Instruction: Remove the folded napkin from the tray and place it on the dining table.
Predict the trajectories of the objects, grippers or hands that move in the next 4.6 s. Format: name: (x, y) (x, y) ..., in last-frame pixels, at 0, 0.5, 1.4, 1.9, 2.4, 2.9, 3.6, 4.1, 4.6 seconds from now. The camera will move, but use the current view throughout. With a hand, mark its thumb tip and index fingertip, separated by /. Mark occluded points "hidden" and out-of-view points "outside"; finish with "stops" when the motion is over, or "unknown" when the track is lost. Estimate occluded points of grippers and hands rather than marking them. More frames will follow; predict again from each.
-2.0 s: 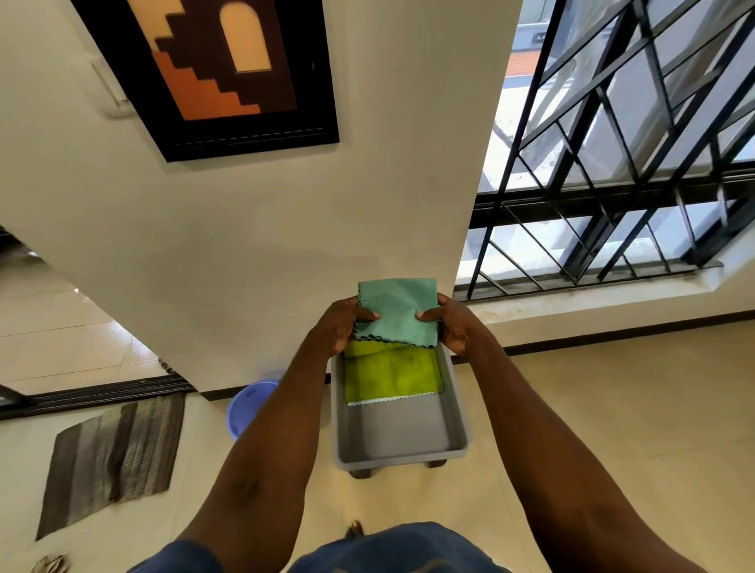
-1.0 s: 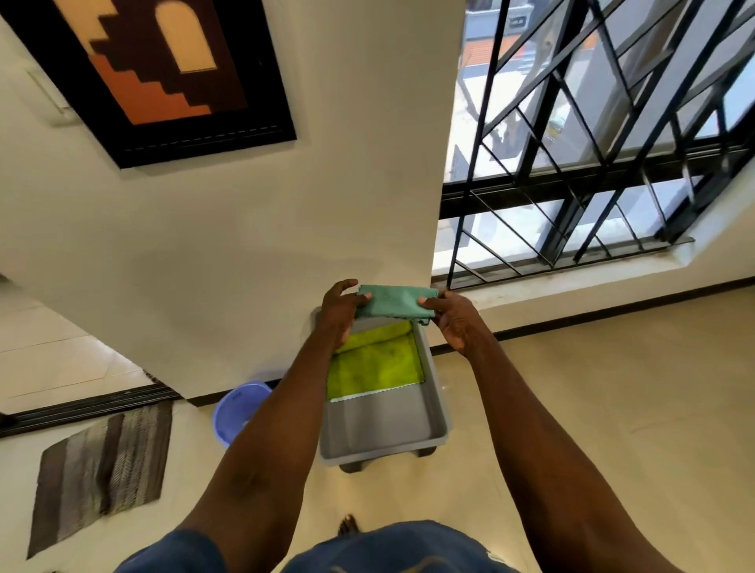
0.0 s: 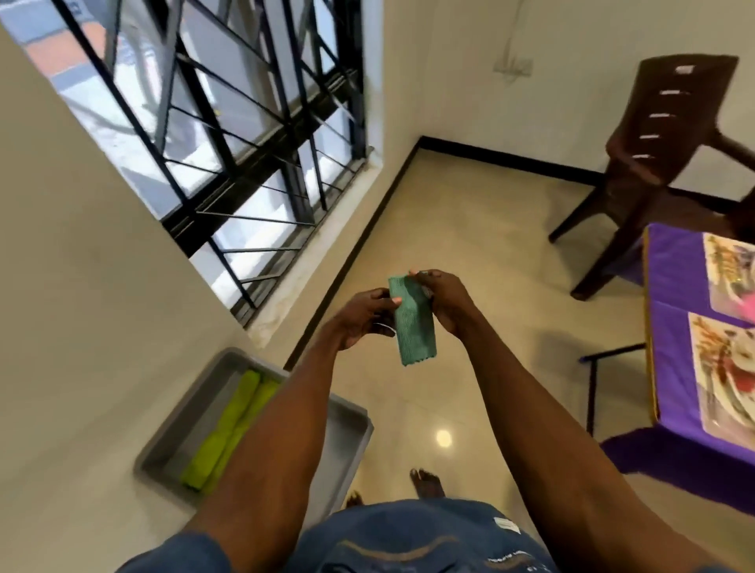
teal napkin: (413, 319) (498, 334) outside outside outside outside outside outside outside
left hand: (400, 303)/(405, 303) (482, 316)/(492, 310) outside outside outside outside outside outside outside
right hand: (410, 274)/(408, 280) (515, 325)/(518, 326) outside outside outside outside outside outside outside

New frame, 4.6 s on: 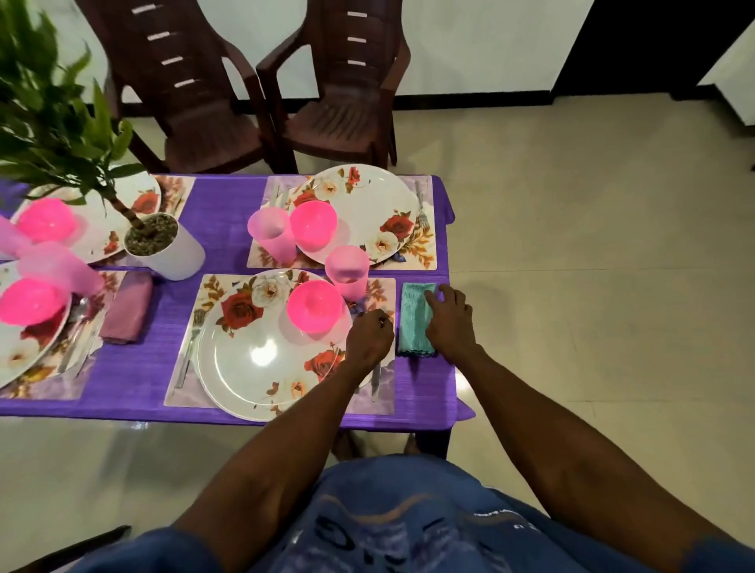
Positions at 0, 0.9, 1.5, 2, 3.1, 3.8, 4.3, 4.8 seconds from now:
teal napkin: (415, 319) (398, 328) hidden hidden hidden hidden hidden hidden
left hand: (386, 318)/(388, 326) (184, 396)/(185, 394) (12, 551)/(3, 542) outside outside outside outside outside
right hand: (434, 326)/(431, 295) (225, 381)/(225, 377) (29, 497)/(26, 493) outside outside outside outside outside

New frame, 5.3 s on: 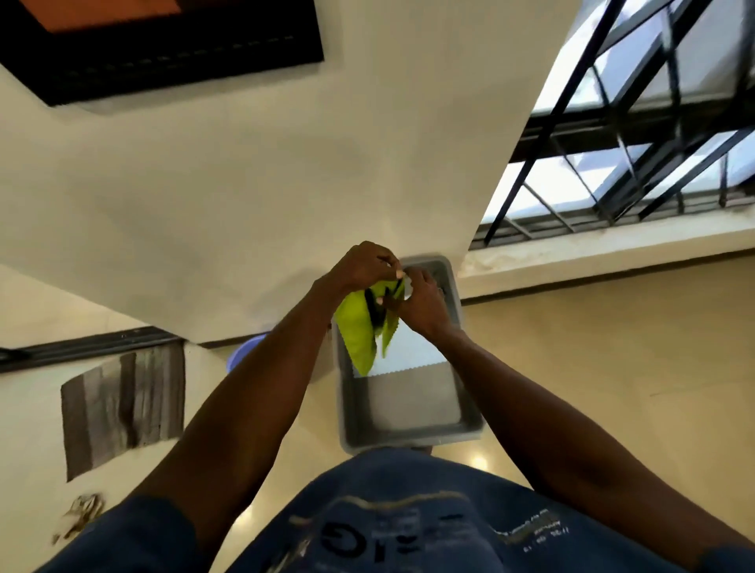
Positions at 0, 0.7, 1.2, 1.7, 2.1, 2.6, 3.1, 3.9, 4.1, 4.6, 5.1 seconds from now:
lime green napkin: (366, 319) (376, 240) (392, 262) (401, 310) (401, 322) (402, 312) (385, 302) (393, 218) (387, 220) (405, 183) (390, 198)
left hand: (400, 275)/(395, 274) (306, 207)/(313, 201) (326, 245)/(325, 246) (389, 294)/(390, 301) (392, 295)/(399, 301) (396, 280)/(401, 284) (380, 251)/(385, 258) (331, 163)/(341, 171) (331, 138)/(335, 140) (383, 197)/(392, 192) (365, 150)/(375, 151)
right hand: (380, 298)/(402, 276) (449, 216)/(440, 205) (453, 235)/(455, 246) (414, 288)/(409, 293) (411, 298)/(401, 298) (408, 289)/(393, 290) (411, 282)/(409, 275) (424, 172)/(435, 159) (429, 158)/(427, 118) (429, 103)/(436, 64) (435, 106)/(414, 137)

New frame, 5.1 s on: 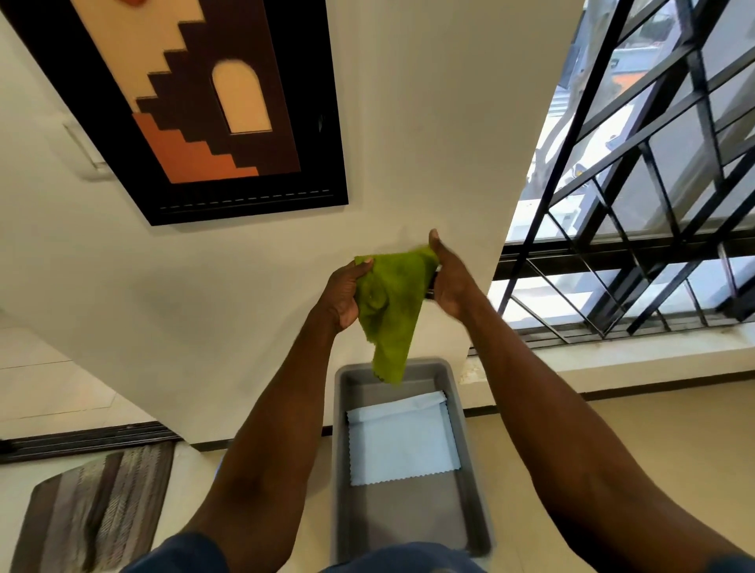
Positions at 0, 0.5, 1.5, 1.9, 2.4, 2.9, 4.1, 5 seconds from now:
lime green napkin: (393, 301) (381, 335) (395, 350) (396, 349) (397, 331) (397, 362) (571, 426) outside
left hand: (373, 263)/(382, 264) (369, 325)/(370, 311) (367, 332)/(366, 321) (367, 331)/(366, 319) (367, 311)/(366, 315) (375, 333)/(383, 344) (526, 394)/(544, 398) outside
right hand: (426, 235)/(412, 255) (411, 324)/(416, 310) (430, 333)/(424, 323) (429, 325)/(428, 316) (432, 307)/(433, 314) (423, 347)/(418, 345) (621, 460)/(621, 444) outside

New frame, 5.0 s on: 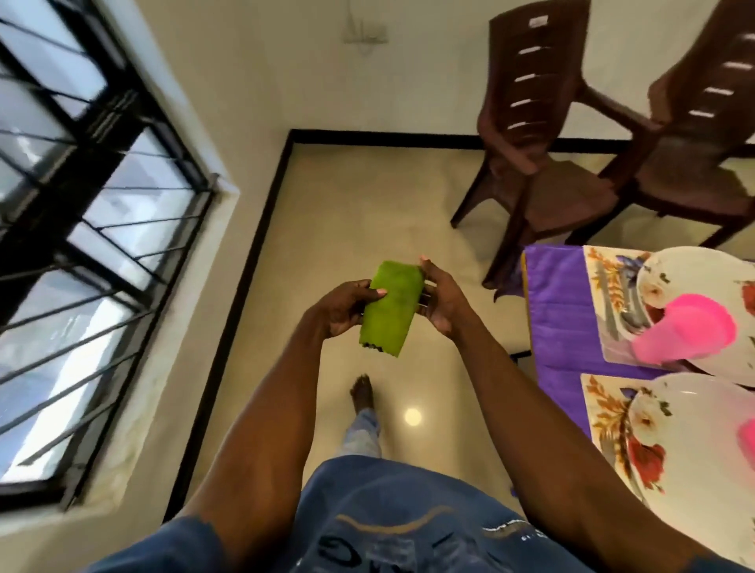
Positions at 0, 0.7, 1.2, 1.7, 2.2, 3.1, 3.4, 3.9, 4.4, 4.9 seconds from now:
lime green napkin: (392, 307) (461, 189) (553, 153) (589, 227) (553, 283) (566, 323) (566, 328) (559, 324) (563, 314) (562, 312)
left hand: (387, 298)/(392, 292) (460, 170)/(467, 171) (557, 134)/(565, 137) (617, 203)/(610, 204) (598, 255)/(587, 256) (623, 307)/(613, 315) (622, 304)/(611, 315) (575, 287)/(583, 321) (578, 293)/(584, 315) (456, 301)/(451, 321)
right hand: (416, 259)/(406, 271) (468, 170)/(465, 178) (557, 137)/(556, 142) (602, 209)/(602, 223) (563, 263)/(566, 282) (573, 305)/(572, 319) (581, 310)/(564, 333) (560, 307)/(564, 340) (549, 307)/(549, 338) (422, 296)/(415, 315)

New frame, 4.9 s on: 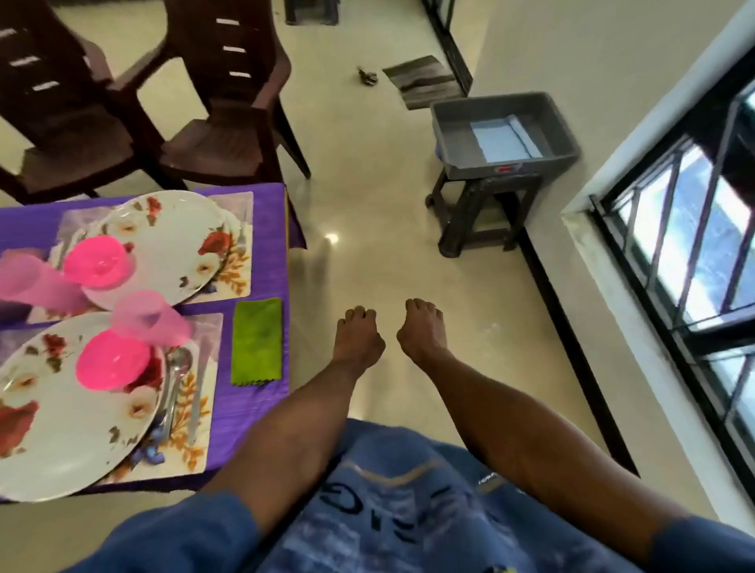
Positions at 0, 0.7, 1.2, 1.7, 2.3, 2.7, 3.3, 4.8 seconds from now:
pale blue napkin: (505, 139) (505, 139) (505, 139) (505, 139) (505, 139) (511, 139) (518, 96) (517, 56)
left hand: (369, 337)/(370, 320) (384, 180)/(388, 170) (394, 122)/(400, 118) (448, 77)/(457, 77) (471, 109)/(479, 116) (466, 129)/(477, 133) (502, 84)/(509, 85) (530, 44)/(529, 42)
right hand: (408, 328)/(409, 307) (425, 185)/(428, 176) (436, 129)/(442, 124) (471, 99)/(478, 99) (483, 140)/(493, 141) (491, 162)/(509, 158) (531, 105)/(529, 112) (530, 50)/(530, 44)

